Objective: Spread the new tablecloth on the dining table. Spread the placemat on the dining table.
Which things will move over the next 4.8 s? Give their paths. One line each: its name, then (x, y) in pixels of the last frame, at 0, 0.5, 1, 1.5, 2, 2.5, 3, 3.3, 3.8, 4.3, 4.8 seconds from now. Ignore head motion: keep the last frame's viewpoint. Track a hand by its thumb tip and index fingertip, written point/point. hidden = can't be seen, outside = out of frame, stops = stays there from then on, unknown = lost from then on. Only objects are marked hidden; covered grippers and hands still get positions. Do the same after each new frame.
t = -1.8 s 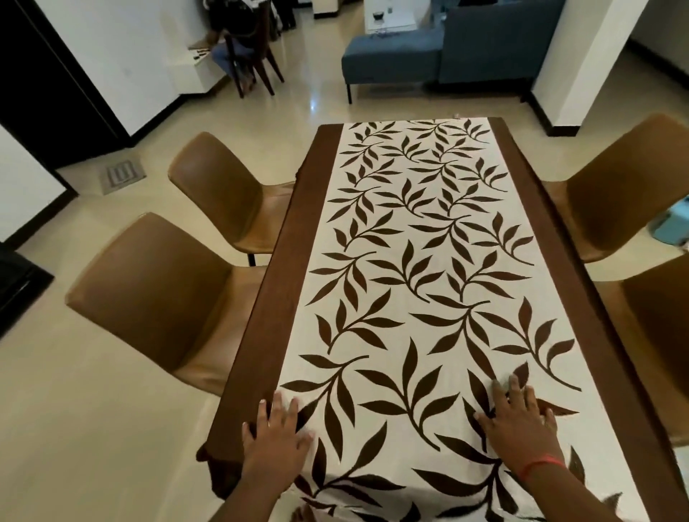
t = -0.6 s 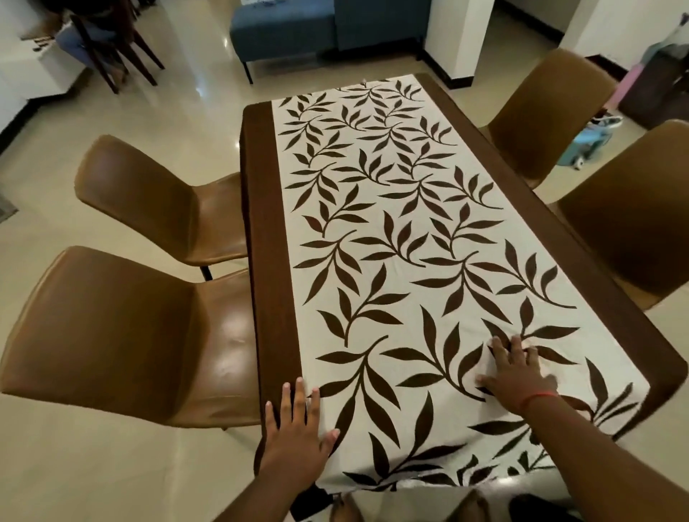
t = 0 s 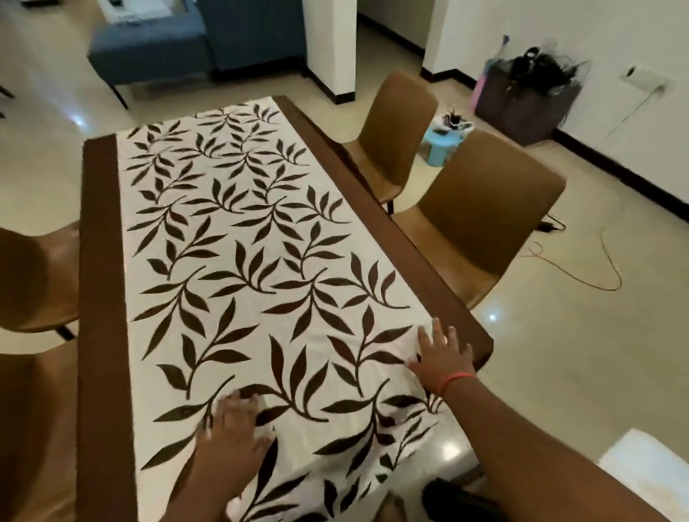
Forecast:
white placemat with gold and grey circles: (657, 479) (657, 479) (657, 479) (657, 479) (657, 479) (657, 479) outside outside outside (315, 301) (192, 333)
left hand: (268, 449)/(252, 425) (330, 339)/(300, 301) (374, 340)/(350, 301) (439, 389)/(431, 345) (520, 498)/(527, 442) (603, 514)/(576, 469) (602, 488)/(571, 479) (620, 487)/(614, 481) (538, 357)/(536, 349) (193, 349)/(190, 342) (128, 453)/(119, 455)
right hand: (407, 357)/(421, 325) (363, 299)/(375, 258) (424, 328)/(440, 294) (483, 402)/(517, 381) outside outside outside outside outside (409, 305)/(412, 305) (270, 284)/(272, 272)

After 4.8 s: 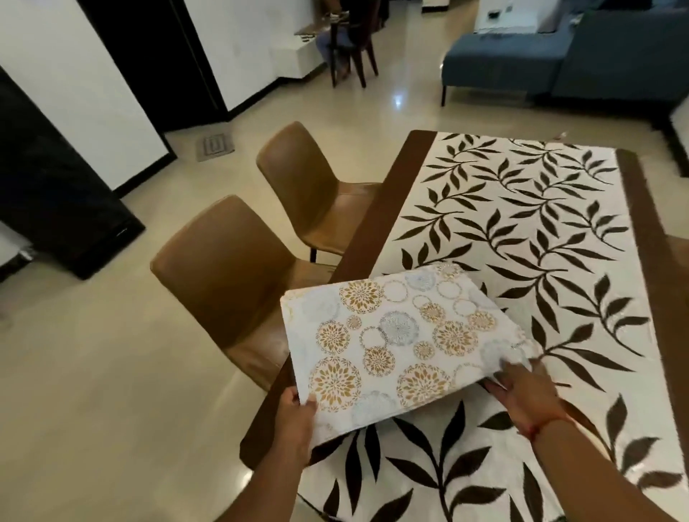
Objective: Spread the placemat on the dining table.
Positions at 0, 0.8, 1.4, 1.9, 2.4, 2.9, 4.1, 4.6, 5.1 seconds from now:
white placemat with gold and grey circles: (398, 342) (396, 365) (379, 379) (379, 384) (380, 383) (474, 405) (639, 470) (568, 393) (296, 307)
white placemat with gold and grey circles: hidden hidden hidden hidden hidden (342, 368) (384, 384) stops
left hand: (313, 398)/(307, 392) (297, 383)/(306, 390) (304, 389)/(293, 390) (302, 377)/(308, 388) (302, 370)/(285, 384) (303, 377)/(288, 382) (541, 484)/(525, 452) (467, 388)/(477, 391) (230, 315)/(240, 310)
right hand: (500, 365)/(509, 353) (459, 384)/(462, 368) (446, 407)/(456, 405) (445, 419)/(447, 415) (449, 420)/(447, 419) (554, 446)/(557, 436) outside (672, 451)/(677, 437) (351, 332)/(360, 319)

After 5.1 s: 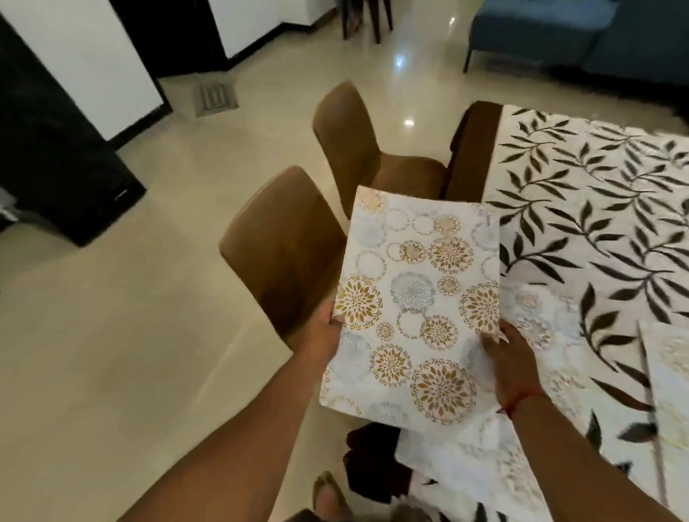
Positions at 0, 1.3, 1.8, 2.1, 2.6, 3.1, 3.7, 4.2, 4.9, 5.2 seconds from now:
white placemat with gold and grey circles: (415, 305) (93, 148) (179, 76) (231, 47) (323, 28) (417, 15) (535, 35) (627, 58) (639, 117) (617, 136)
white placemat with gold and grey circles: hidden hidden hidden hidden hidden hidden hidden hidden outside (682, 145)
left hand: (340, 311)/(347, 306) (51, 183)/(61, 177) (145, 94)/(153, 94) (202, 59)/(209, 61) (299, 31)/(305, 34) (398, 16)/(401, 20) (523, 34)/(527, 37) (639, 63)/(640, 64) outside/(680, 141) outside/(688, 170)
right hand: (484, 335)/(487, 320) (166, 169)/(170, 159) (224, 100)/(232, 95) (262, 70)/(270, 66) (344, 50)/(353, 51) (428, 34)/(436, 36) (526, 64)/(535, 62) (584, 90)/(590, 93) (576, 138)/(576, 145) (556, 141)/(551, 148)

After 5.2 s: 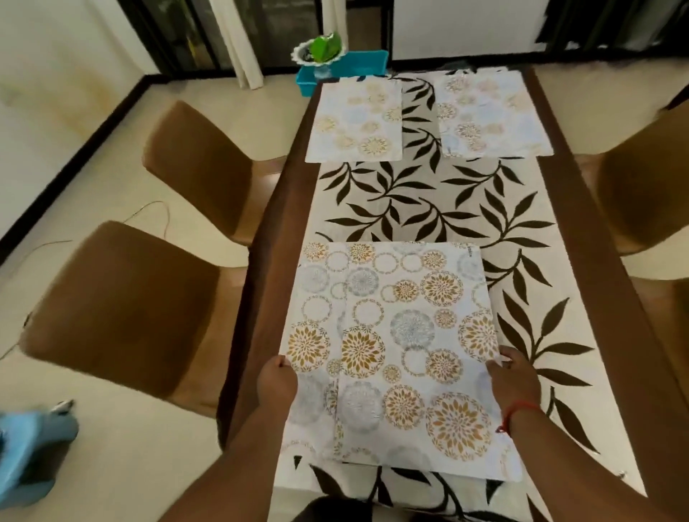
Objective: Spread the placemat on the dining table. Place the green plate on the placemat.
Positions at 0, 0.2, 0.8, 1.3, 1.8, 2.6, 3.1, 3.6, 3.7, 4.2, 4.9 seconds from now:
white placemat with gold and grey circles: (417, 350) (427, 341) (529, 358) (546, 358) (547, 358) (547, 358) (547, 358) hidden hidden hidden hidden
white placemat with gold and grey circles: (321, 350) (321, 336) (343, 344) (348, 341) (347, 338) (347, 338) (347, 338) (347, 338) (347, 338) hidden hidden
left hand: (283, 364)/(287, 363) (271, 360)/(276, 359) (265, 366)/(267, 362) (286, 358)/(270, 356) (353, 375)/(328, 334) (346, 383)/(328, 335) (366, 376)/(334, 329) (64, 460)/(47, 425) outside outside outside
right hand: (492, 362)/(492, 352) (503, 358)/(506, 347) (615, 381)/(605, 368) (633, 373)/(625, 360) (545, 369)/(568, 336) (539, 373)/(560, 337) (452, 355)/(468, 315) (93, 433)/(111, 375) outside/(22, 416) outside outside

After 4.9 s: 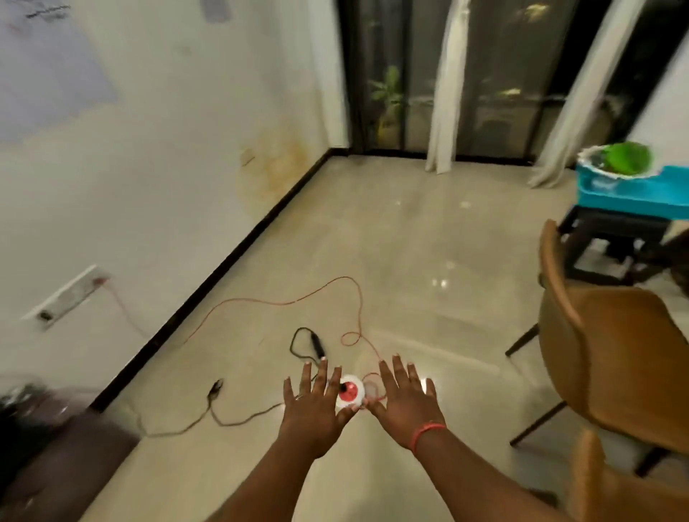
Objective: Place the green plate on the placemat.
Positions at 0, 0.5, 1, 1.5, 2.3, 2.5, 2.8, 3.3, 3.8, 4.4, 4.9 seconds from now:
green leaf-shaped plate: (628, 158) (628, 158) (628, 158) (628, 158) (628, 158) (628, 158) (628, 158) (646, 161) (641, 165) (657, 151) outside
left hand: (356, 400)/(339, 366) (446, 256)/(439, 239) (503, 170)/(495, 165) (553, 129)/(552, 130) (612, 136)/(620, 137) (621, 138)/(633, 141) (616, 146)/(631, 151) (616, 149)/(629, 154) (612, 149)/(625, 155) (668, 132)/(676, 140) outside
right hand: (363, 392)/(381, 357) (460, 260)/(480, 253) (513, 173)/(527, 177) (564, 136)/(581, 146) (613, 163)/(618, 171) (615, 165)/(619, 173) (611, 169)/(612, 173) (636, 165)/(634, 170) (638, 171)/(637, 172) (656, 160)/(663, 156) outside

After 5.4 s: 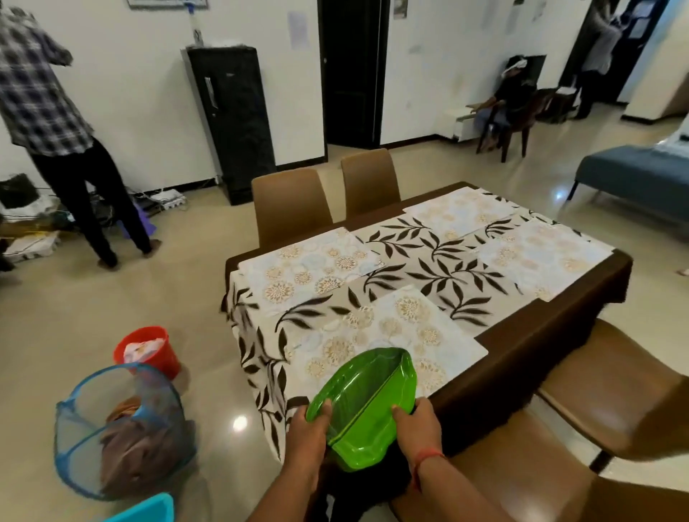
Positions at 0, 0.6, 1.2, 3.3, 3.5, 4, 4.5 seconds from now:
green leaf-shaped plate: (364, 407) (382, 352) (386, 358) hidden hidden hidden hidden
green leaf-shaped plate: hidden (332, 328) (323, 327) outside outside outside outside
left hand: (329, 401)/(323, 409) (304, 312)/(306, 325) (291, 314)/(291, 325) outside outside outside outside
right hand: (392, 408)/(401, 412) (401, 357)/(400, 355) (413, 359)/(413, 362) unknown

